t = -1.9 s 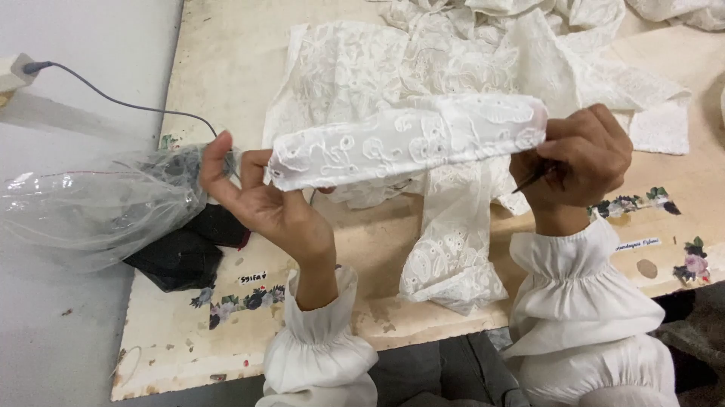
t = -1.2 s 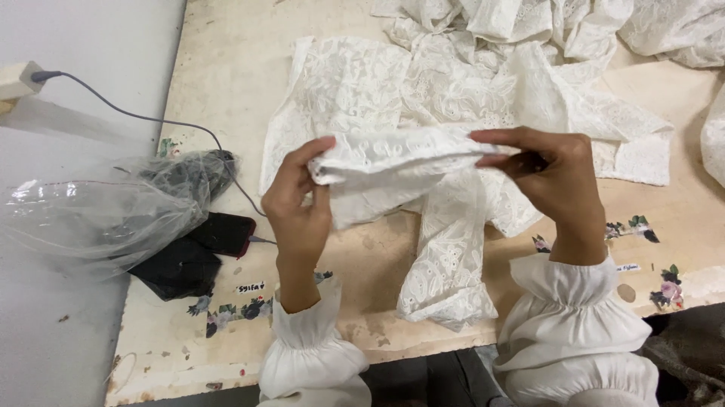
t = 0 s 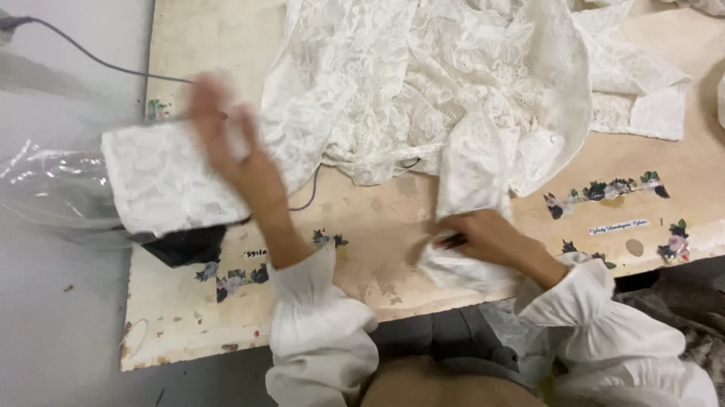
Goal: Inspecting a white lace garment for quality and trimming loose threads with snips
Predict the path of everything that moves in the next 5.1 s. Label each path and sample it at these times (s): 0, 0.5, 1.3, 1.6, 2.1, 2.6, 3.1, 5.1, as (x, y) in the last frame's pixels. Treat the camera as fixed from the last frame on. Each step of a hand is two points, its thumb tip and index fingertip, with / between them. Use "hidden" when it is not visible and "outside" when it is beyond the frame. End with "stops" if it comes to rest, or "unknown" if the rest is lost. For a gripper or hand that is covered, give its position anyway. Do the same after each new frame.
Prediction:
white lace garment: (391, 124) (403, 121) (347, 120) (359, 126) (375, 110) (394, 107) (396, 106) (398, 140)
dark thread snips: (451, 241) (464, 206) (499, 114) (454, 171) (490, 138) (519, 152) (526, 153) (511, 175)
left hand: (244, 112)/(214, 98) (419, 157)/(414, 144) (311, 97)/(354, 104) (391, 114)/(382, 157) (388, 136)/(385, 100) (411, 144)/(402, 106) (409, 138)/(397, 102) (385, 194)/(397, 185)

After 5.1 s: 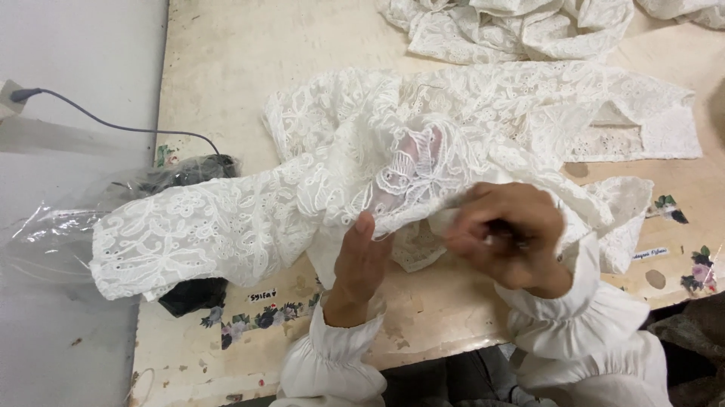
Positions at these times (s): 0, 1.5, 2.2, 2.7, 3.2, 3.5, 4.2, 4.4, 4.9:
dark thread snips: (498, 235) (482, 216) (464, 251) (466, 248) (504, 234) (452, 204) (452, 210) (450, 256) (470, 256)
left hand: (381, 236)/(392, 228) (389, 255)/(389, 235) (388, 253)/(384, 232) (337, 281)/(334, 267) (335, 285)/(333, 269) (335, 284)/(336, 266) (385, 263)/(394, 233) (388, 256)/(392, 231) (378, 212)/(423, 177)
right hand: (435, 237)/(444, 226) (440, 230)/(464, 201) (428, 208)/(415, 210) (427, 212)/(413, 209) (448, 231)/(446, 237) (446, 214)/(456, 184) (448, 224)/(453, 206) (410, 249)/(412, 221) (432, 293)/(419, 258)

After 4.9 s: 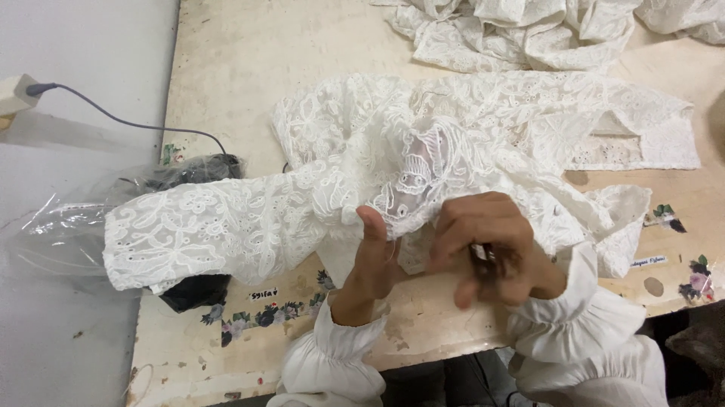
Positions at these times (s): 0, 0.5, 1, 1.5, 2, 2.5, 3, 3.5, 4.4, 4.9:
dark thread snips: (483, 260) (422, 225) (424, 226) (421, 228) (459, 249) (480, 228) (486, 201) (464, 188) (489, 212) (503, 218)
left hand: (389, 216)/(433, 182) (381, 214)/(426, 185) (367, 214)/(415, 205) (369, 208)/(419, 194) (411, 212)/(411, 169) (388, 237)/(392, 211) (412, 216)/(391, 177) (410, 215)/(398, 188) (420, 218)/(418, 208) (400, 222)/(400, 200)
right hand: (445, 296)/(431, 262) (417, 231)/(415, 216) (417, 231)/(418, 223) (414, 234)/(416, 221) (419, 230)/(425, 225) (435, 208)/(441, 202) (475, 232)/(485, 171) (458, 195)/(471, 177) (453, 227)/(475, 192) (450, 199)/(450, 203)

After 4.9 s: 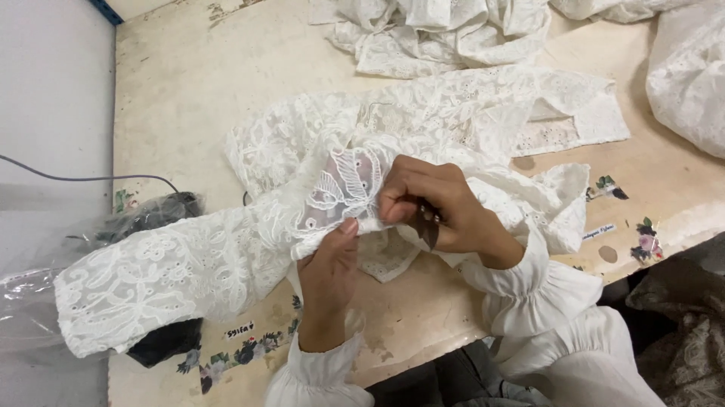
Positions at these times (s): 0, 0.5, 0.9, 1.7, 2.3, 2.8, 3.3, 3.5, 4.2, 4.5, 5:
white lace garment: (340, 192) (337, 200) (333, 197) (332, 196) (343, 185) (340, 188) (342, 200) (345, 202) (352, 214) (362, 200) (357, 207)
dark thread snips: (428, 220) (451, 220) (389, 195) (427, 198) (462, 173) (489, 167) (471, 169) (487, 151) (405, 210) (456, 181) (441, 210)
left hand: (352, 235)/(349, 214) (368, 233)/(346, 196) (358, 234)/(339, 203) (360, 233)/(340, 203) (305, 175)/(326, 167) (320, 234)/(333, 201) (282, 224)/(324, 209) (276, 236)/(285, 240) (382, 251)/(393, 236) (367, 249)/(373, 239) (368, 258)/(357, 227)
right hand: (375, 210)/(379, 214) (412, 240)/(413, 245) (384, 203)/(390, 185) (414, 217)/(429, 179) (436, 129)/(437, 140) (400, 145)/(404, 136) (435, 133)/(444, 156) (476, 133)/(467, 142) (380, 216)/(389, 218) (422, 176)/(437, 173) (411, 213)/(405, 213)

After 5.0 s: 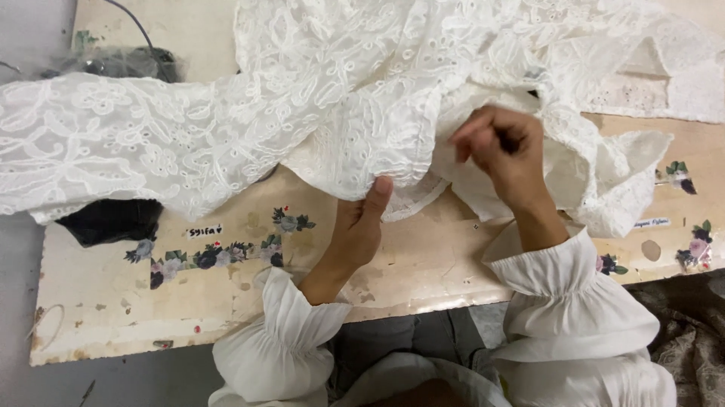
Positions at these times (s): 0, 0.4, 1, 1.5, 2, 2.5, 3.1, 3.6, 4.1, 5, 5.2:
white lace garment: (391, 107) (382, 118) (383, 120) (382, 125) (380, 123) (375, 122) (384, 115) (411, 52) (429, 50) (423, 73) (399, 92)
dark thread snips: (506, 140) (458, 186) (459, 177) (455, 165) (432, 186) (429, 182) (450, 190) (546, 140) (566, 94) (524, 103) (494, 103)
left hand: (386, 181)/(382, 137) (411, 202)/(395, 157) (410, 189)/(411, 162) (397, 204)/(397, 195) (407, 199)/(403, 196) (404, 192)/(403, 200) (413, 186)/(408, 179) (449, 121)/(464, 96) (457, 110)/(456, 103) (429, 116)/(434, 120) (315, 84)/(319, 76)
right hand: (465, 133)/(451, 135) (421, 182)/(426, 199) (419, 168)/(428, 189) (451, 183)/(446, 130) (414, 193)/(420, 173) (415, 184)/(417, 171) (413, 186)/(420, 160) (457, 81)/(464, 73) (496, 58)/(477, 84) (489, 101)/(478, 79) (436, 127)/(457, 26)

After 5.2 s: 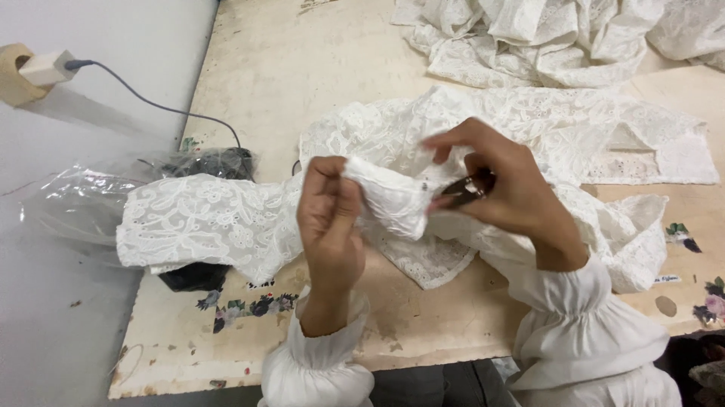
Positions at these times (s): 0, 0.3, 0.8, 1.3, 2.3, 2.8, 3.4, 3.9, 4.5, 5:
white lace garment: (402, 187) (400, 185) (407, 192) (408, 191) (412, 208) (408, 210) (406, 204) (410, 205) (406, 206) (418, 206)
dark thread snips: (464, 190) (496, 174) (483, 181) (473, 157) (516, 174) (502, 184) (475, 234) (538, 186) (474, 214) (513, 206)
left hand: (355, 184)/(357, 179) (306, 166)/(301, 159) (398, 179)/(404, 166) (334, 161)/(315, 177) (355, 157)/(342, 178) (411, 208)/(387, 202) (419, 213)/(405, 195) (413, 196)/(407, 195) (414, 200)/(389, 197) (447, 212)/(429, 213)
right hand: (431, 205)/(436, 149) (455, 183)/(446, 180) (433, 182)/(431, 174) (439, 151)/(442, 141) (477, 196)/(470, 191) (459, 205)/(458, 203) (430, 227)/(424, 204) (500, 187)/(490, 181) (458, 230)/(457, 198) (464, 204)/(463, 201)

